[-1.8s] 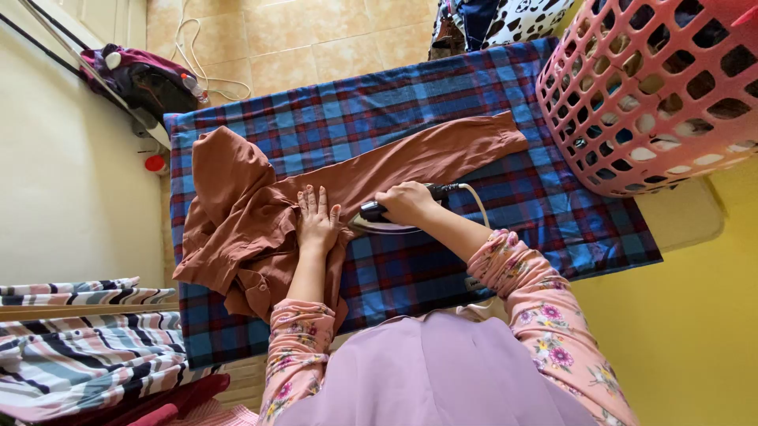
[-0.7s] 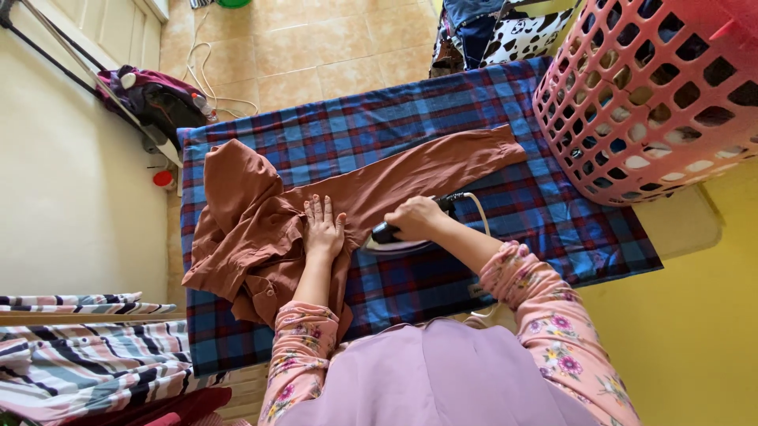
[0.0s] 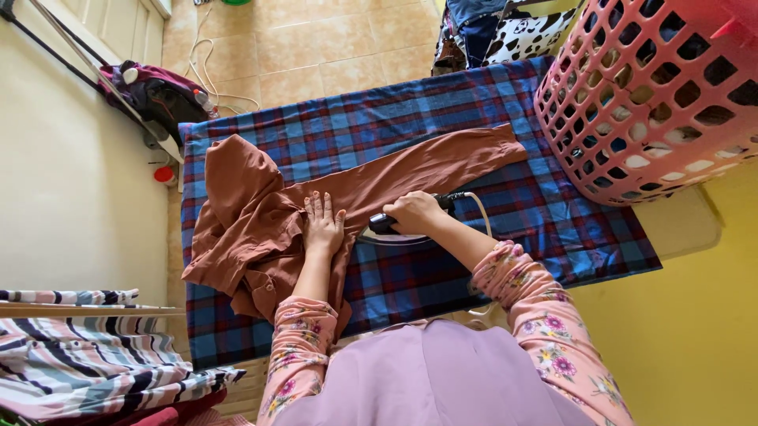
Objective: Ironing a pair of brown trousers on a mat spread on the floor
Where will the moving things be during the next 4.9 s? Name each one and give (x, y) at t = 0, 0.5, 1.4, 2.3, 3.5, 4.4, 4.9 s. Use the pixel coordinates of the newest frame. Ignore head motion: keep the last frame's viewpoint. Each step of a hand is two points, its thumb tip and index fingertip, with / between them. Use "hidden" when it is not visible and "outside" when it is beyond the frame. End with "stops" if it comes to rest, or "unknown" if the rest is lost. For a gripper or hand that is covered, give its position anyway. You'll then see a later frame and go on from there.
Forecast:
black clothes iron: (406, 224) (427, 207) (441, 208) (349, 210) (372, 238) (371, 245) (345, 222)
left hand: (344, 210)/(324, 192) (348, 215)/(323, 194) (336, 203)/(318, 191) (313, 217)/(292, 199) stops
right hand: (391, 221)/(394, 212) (414, 196)/(419, 188) (432, 196)/(435, 186) (325, 194)/(339, 189) (354, 224)/(367, 220) (353, 235)/(364, 230) (326, 205)/(340, 202)

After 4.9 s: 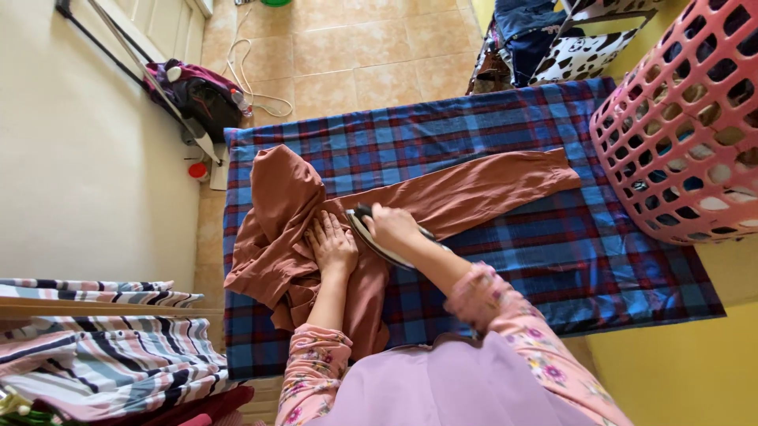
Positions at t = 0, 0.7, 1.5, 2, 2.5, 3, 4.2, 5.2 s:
black clothes iron: (383, 237) (389, 244) (368, 210) (392, 240) (414, 221) (418, 209) (449, 225) (501, 190)
left hand: (348, 231)/(329, 211) (347, 231)/(328, 210) (350, 230)/(330, 209) (349, 228)/(330, 208) (364, 229)/(346, 206) (364, 229)/(346, 208) (361, 228)/(343, 206) (366, 231)/(347, 210)
right hand: (365, 219)/(378, 216) (373, 229)/(386, 226) (348, 191)/(361, 189) (376, 227)/(389, 224) (396, 202)/(410, 200) (400, 187)/(416, 187) (432, 204)/(447, 201) (494, 157)/(508, 163)

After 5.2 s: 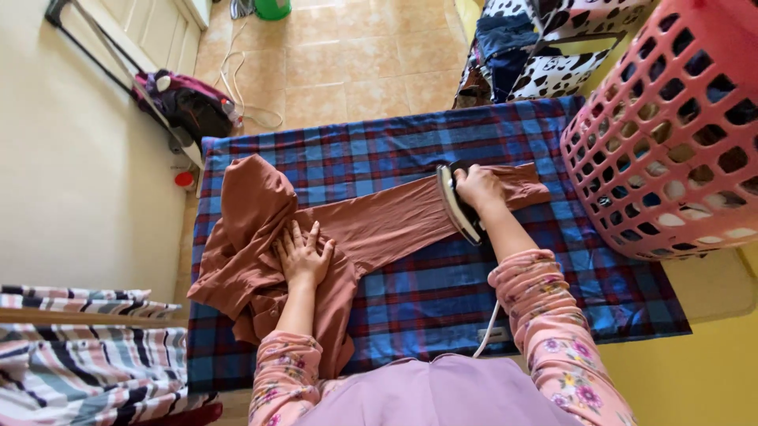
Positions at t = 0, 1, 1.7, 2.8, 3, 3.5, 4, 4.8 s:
black clothes iron: (465, 201) (498, 199) (506, 198) (541, 224) (559, 226) (520, 206) (546, 196) (541, 187)
right hand: (457, 169)/(472, 175) (493, 168)/(509, 174) (503, 166)/(519, 174) (535, 192)/(551, 198) (561, 192)/(574, 202) (515, 180)/(514, 184) (532, 171)/(548, 172) (534, 157)/(552, 163)

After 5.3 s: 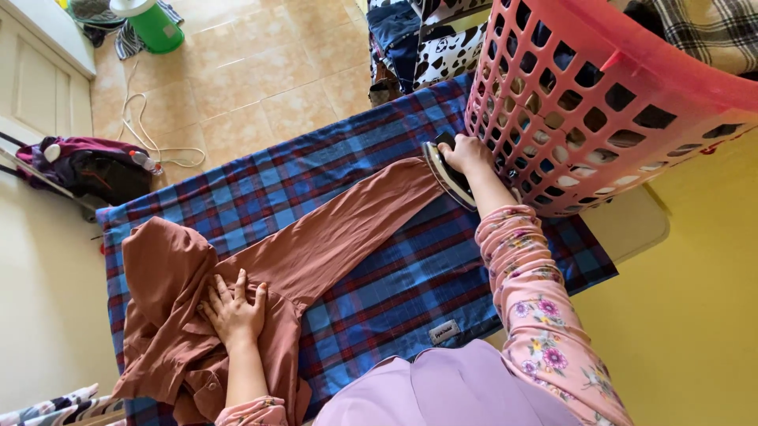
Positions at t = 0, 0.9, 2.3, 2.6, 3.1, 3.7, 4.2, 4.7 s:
black clothes iron: (456, 172) (468, 200) (452, 181) (450, 171) (458, 191) (447, 175) (447, 176) (424, 196)
right hand: (440, 144)/(457, 143) (454, 172)/(473, 173) (439, 152)/(459, 152) (438, 141)/(458, 141) (445, 164)/(466, 164) (434, 145)/(454, 146) (433, 147)/(453, 148) (406, 174)/(426, 172)

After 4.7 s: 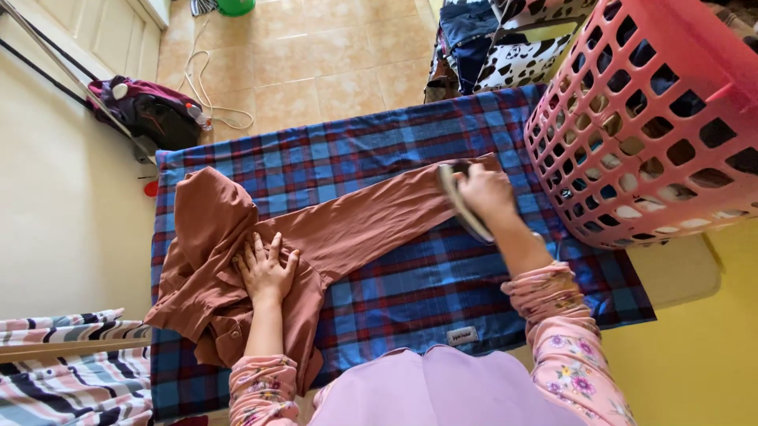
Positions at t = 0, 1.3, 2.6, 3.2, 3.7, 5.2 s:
black clothes iron: (469, 200) (438, 203) (476, 190) stops
right hand: (457, 174)/(476, 177) (426, 173)/(444, 175) (470, 156)/(491, 161) (465, 151)/(486, 157) (465, 153)/(486, 160) (458, 153)/(478, 157)

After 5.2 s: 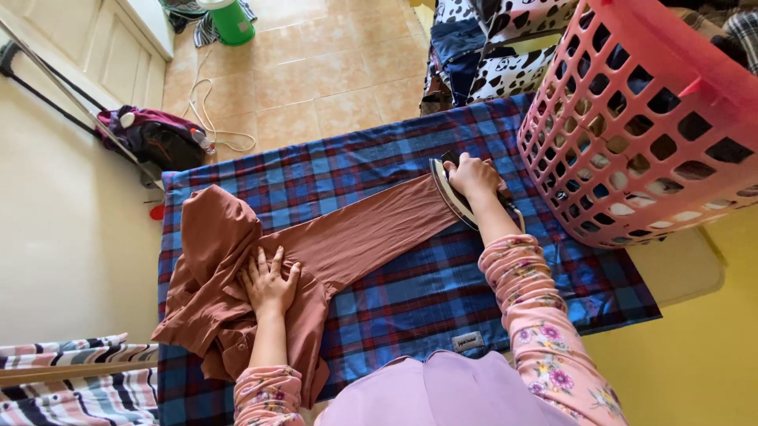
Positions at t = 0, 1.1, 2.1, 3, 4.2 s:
black clothes iron: (463, 191) (448, 207) (361, 242) (327, 238) (308, 249)
left hand: (299, 265)/(280, 246) (298, 266)/(277, 247) (298, 266)/(278, 246) (289, 269)/(265, 251) (292, 271)/(267, 251)
right hand: (448, 160)/(467, 163) (427, 186)/(439, 177) (331, 240)/(346, 229) (294, 231)/(311, 223) (279, 238)/(295, 232)

